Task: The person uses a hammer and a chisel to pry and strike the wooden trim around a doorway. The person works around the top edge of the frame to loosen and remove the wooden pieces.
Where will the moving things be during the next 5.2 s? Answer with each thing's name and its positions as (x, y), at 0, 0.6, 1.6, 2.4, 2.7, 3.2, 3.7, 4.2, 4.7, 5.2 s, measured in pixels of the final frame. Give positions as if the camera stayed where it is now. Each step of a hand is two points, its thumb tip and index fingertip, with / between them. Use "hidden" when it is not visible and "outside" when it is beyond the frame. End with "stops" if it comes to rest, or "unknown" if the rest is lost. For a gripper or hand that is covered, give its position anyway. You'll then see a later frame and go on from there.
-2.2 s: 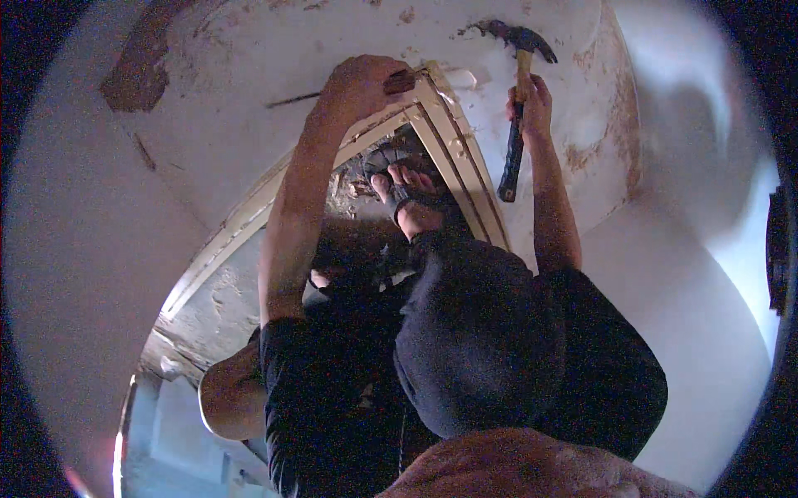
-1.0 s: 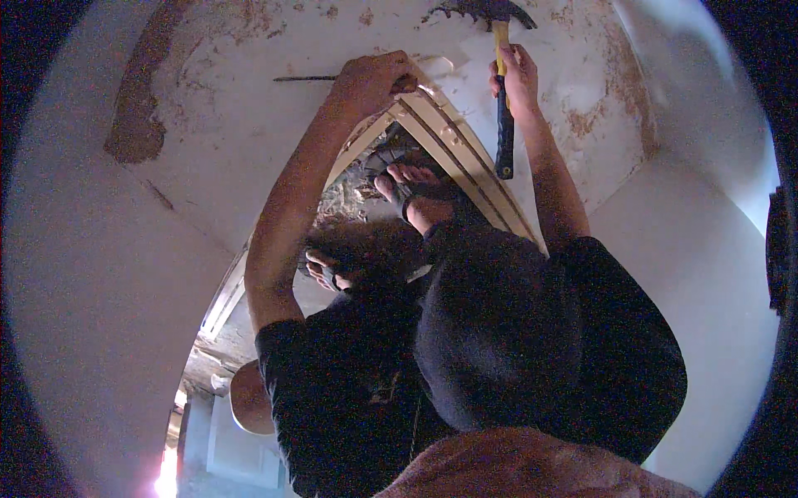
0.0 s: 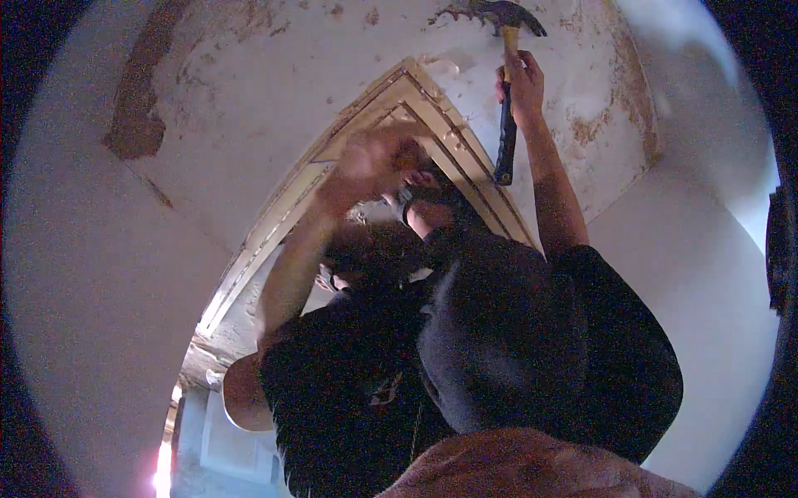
claw hammer with yellow and black handle: (509, 85) (514, 81) (512, 82) (512, 82) (510, 80) (221, 188) (238, 173) (207, 176) (204, 180) (213, 170)
screwdriver-like chisel with dark amber handle: (380, 159) (311, 121) (331, 133) (343, 129) (340, 127) (313, 137) (328, 113) (329, 136) (302, 160) (315, 146)
left hand: (427, 163)/(420, 139) (238, 151)/(272, 131) (276, 164)/(293, 153) (290, 164)/(304, 157) (295, 143)/(305, 144) (300, 125)/(297, 123) (324, 108)/(321, 108) (296, 129)/(313, 124) (270, 153)/(293, 149) (290, 137)/(304, 134)
right hand: (510, 54)/(507, 62) (513, 51)/(510, 60) (513, 51)/(513, 62) (514, 52)/(511, 62) (504, 45)/(508, 52) (233, 209)/(218, 207) (247, 194)/(250, 185) (199, 198)/(197, 199) (197, 196)/(191, 203) (209, 192)/(205, 190)

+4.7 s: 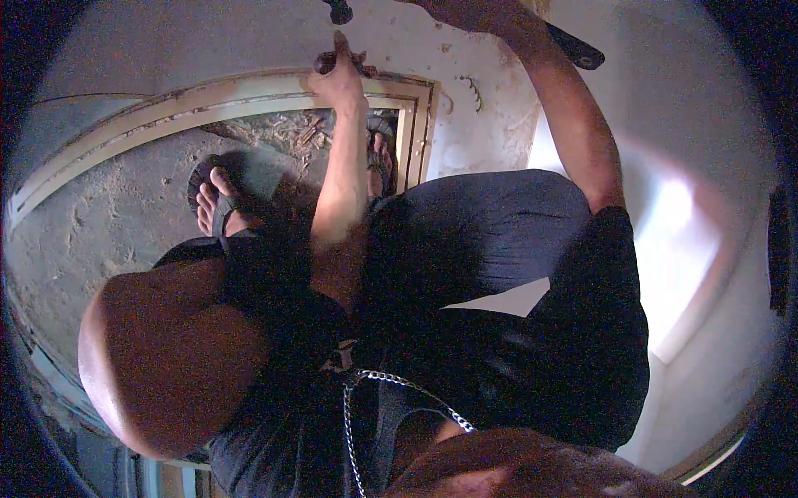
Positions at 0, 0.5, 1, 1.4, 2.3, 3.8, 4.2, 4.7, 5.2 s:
claw hammer with yellow and black handle: (461, 7) (449, 8) (442, 10) (429, 8) (383, 8) (413, 6) (441, 0) (430, 2) (421, 2)
screwdriver-like chisel with dark amber handle: (349, 67) (365, 70) (356, 76) (356, 77) (362, 73) (380, 76) (408, 61) (368, 66) (362, 74)
left hand: (341, 38)/(349, 55) (364, 46)/(365, 55) (350, 52)/(353, 59) (353, 52)/(353, 61) (366, 58)/(358, 55) (383, 56)/(373, 57) (410, 33)/(402, 50) (371, 50)/(369, 56) (380, 66)/(375, 71)
right hand: outside outside (390, 1)/outside (366, 9)/(331, 4) (328, 53)/(318, 44) (338, 11)/(299, 8) outside outside outside

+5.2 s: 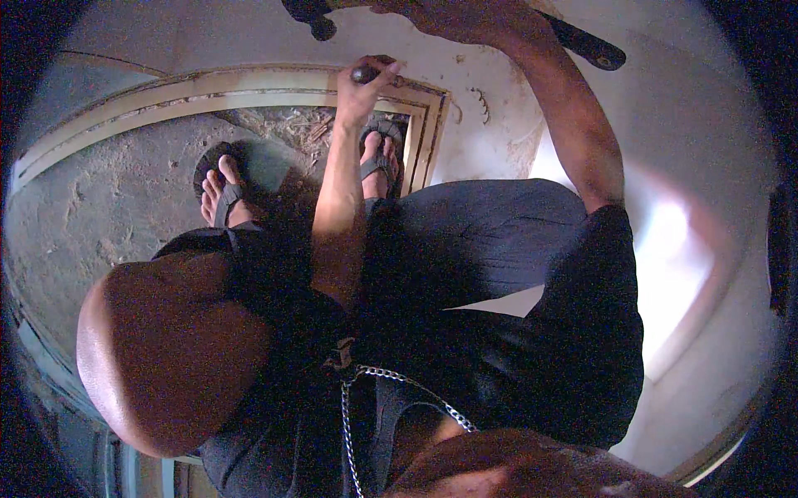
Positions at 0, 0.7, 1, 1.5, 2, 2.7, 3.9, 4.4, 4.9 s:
claw hammer with yellow and black handle: (451, 11) (419, 16) (385, 10) (430, 25) (428, 21) (421, 34) (603, 101) (583, 75) (574, 63)
screwdriver-like chisel with dark amber handle: (378, 76) (375, 81) (377, 80) (389, 79) (388, 79) (387, 80) (471, 120) (334, 63) (344, 64)
left hand: (396, 69)/(391, 73) (388, 67)/(383, 72) (389, 71)/(384, 70) (396, 68)/(389, 65) (396, 66)/(388, 69) (400, 72)/(391, 75) (502, 118)/(485, 118) (341, 40)/(336, 53) (341, 53)/(342, 59)
right hand: (401, 1)/outside (355, 23)/(310, 17) (323, 49)/(303, 33) (376, 55)/(357, 49) (362, 49)/(324, 36) (381, 51)/(349, 46) (590, 87)/(592, 56) (571, 66)/(568, 35) (554, 45)/(546, 13)

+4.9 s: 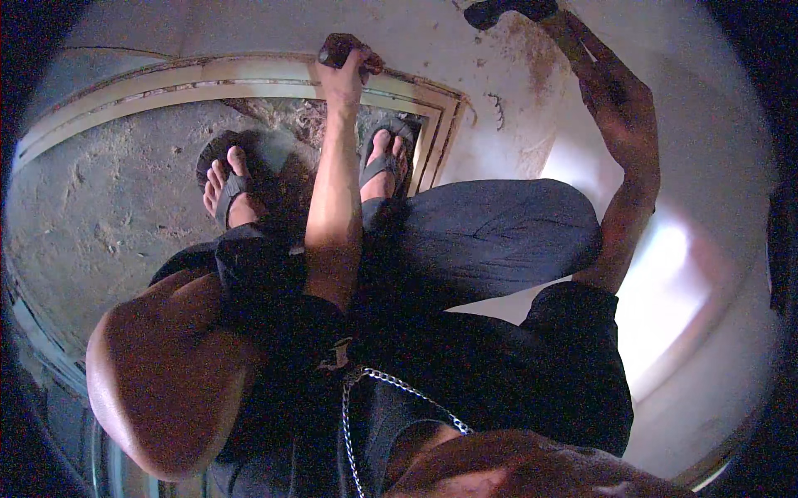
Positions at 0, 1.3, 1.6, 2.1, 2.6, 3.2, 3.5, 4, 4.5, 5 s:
claw hammer with yellow and black handle: (598, 87) outside outside (396, 2) (434, 18) (451, 4) (417, 8) (395, 4) (418, 17) (418, 23)
screwdriver-like chisel with dark amber handle: (359, 60) (349, 56) (343, 55) (356, 61) (372, 66) (364, 61) (357, 62) (357, 59) (388, 72) (369, 75)
left hand: (356, 47)/(357, 54) (359, 37)/(355, 43) (362, 38)/(355, 45) (373, 48)/(367, 47) (385, 48)/(378, 57) (388, 42)/(375, 52) (372, 50)/(365, 48) (367, 48)/(359, 46) (398, 58)/(391, 58) (378, 64)/(375, 58)
right hand: (581, 67)/(576, 32) (368, 7)/outside (326, 13)/(291, 14) (333, 34)/(310, 24) (376, 32)/(323, 26) (383, 9)/(333, 4) (355, 24)/(310, 19) (331, 30)/(297, 26) (361, 34)/(323, 28) (358, 35)/(316, 22)

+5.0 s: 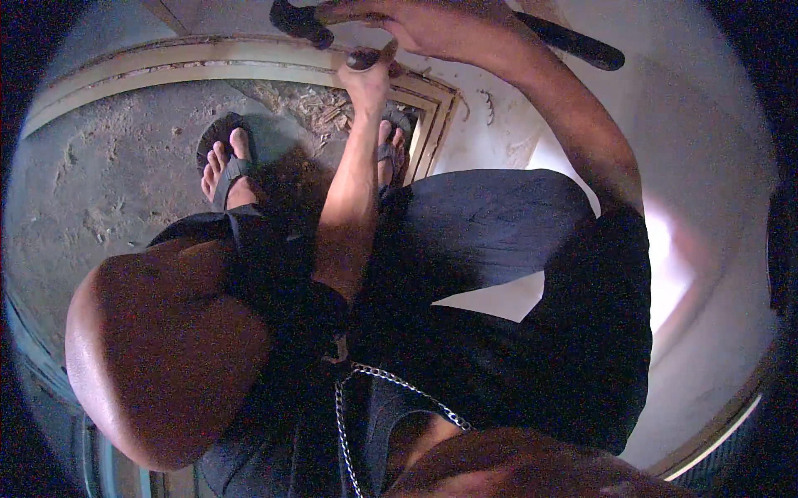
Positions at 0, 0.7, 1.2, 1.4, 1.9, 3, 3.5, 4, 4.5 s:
claw hammer with yellow and black handle: (446, 16) (465, 39) (464, 37) (456, 30) (473, 42) (467, 47) (469, 46) (479, 41) (473, 42)
screwdriver-like chisel with dark amber handle: (379, 65) (394, 69) (398, 71) (404, 68) (406, 72) stops
left hand: (388, 55)/(386, 50) (401, 60)/(393, 54) (413, 58)/(405, 53) (418, 66)/(410, 59) (415, 63)/(409, 55) (415, 67)/(408, 63) (421, 65)/(410, 58) (423, 66)/(413, 58) (415, 60)/(405, 55)
right hand: (392, 20)/(351, 4) (401, 44)/(371, 30) (396, 46)/(363, 28) (401, 47)/(368, 31) (429, 49)/(382, 32) (420, 53)/(367, 38) (408, 55)/(361, 37) (433, 46)/(385, 32) (419, 58)/(374, 38)

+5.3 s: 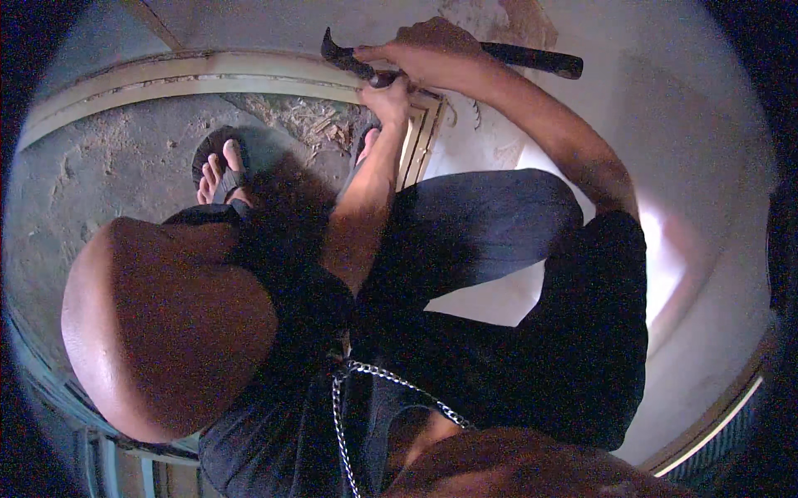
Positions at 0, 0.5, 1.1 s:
claw hammer with yellow and black handle: (449, 52) (496, 45) (631, 136)
screwdriver-like chisel with dark amber handle: (397, 85) (392, 82) (484, 138)
left hand: (401, 71)/(379, 63) (411, 64)/(403, 66) (502, 164)/(506, 154)
right hand: (391, 64)/(354, 47) (459, 50)/(445, 34) (634, 122)/(648, 106)

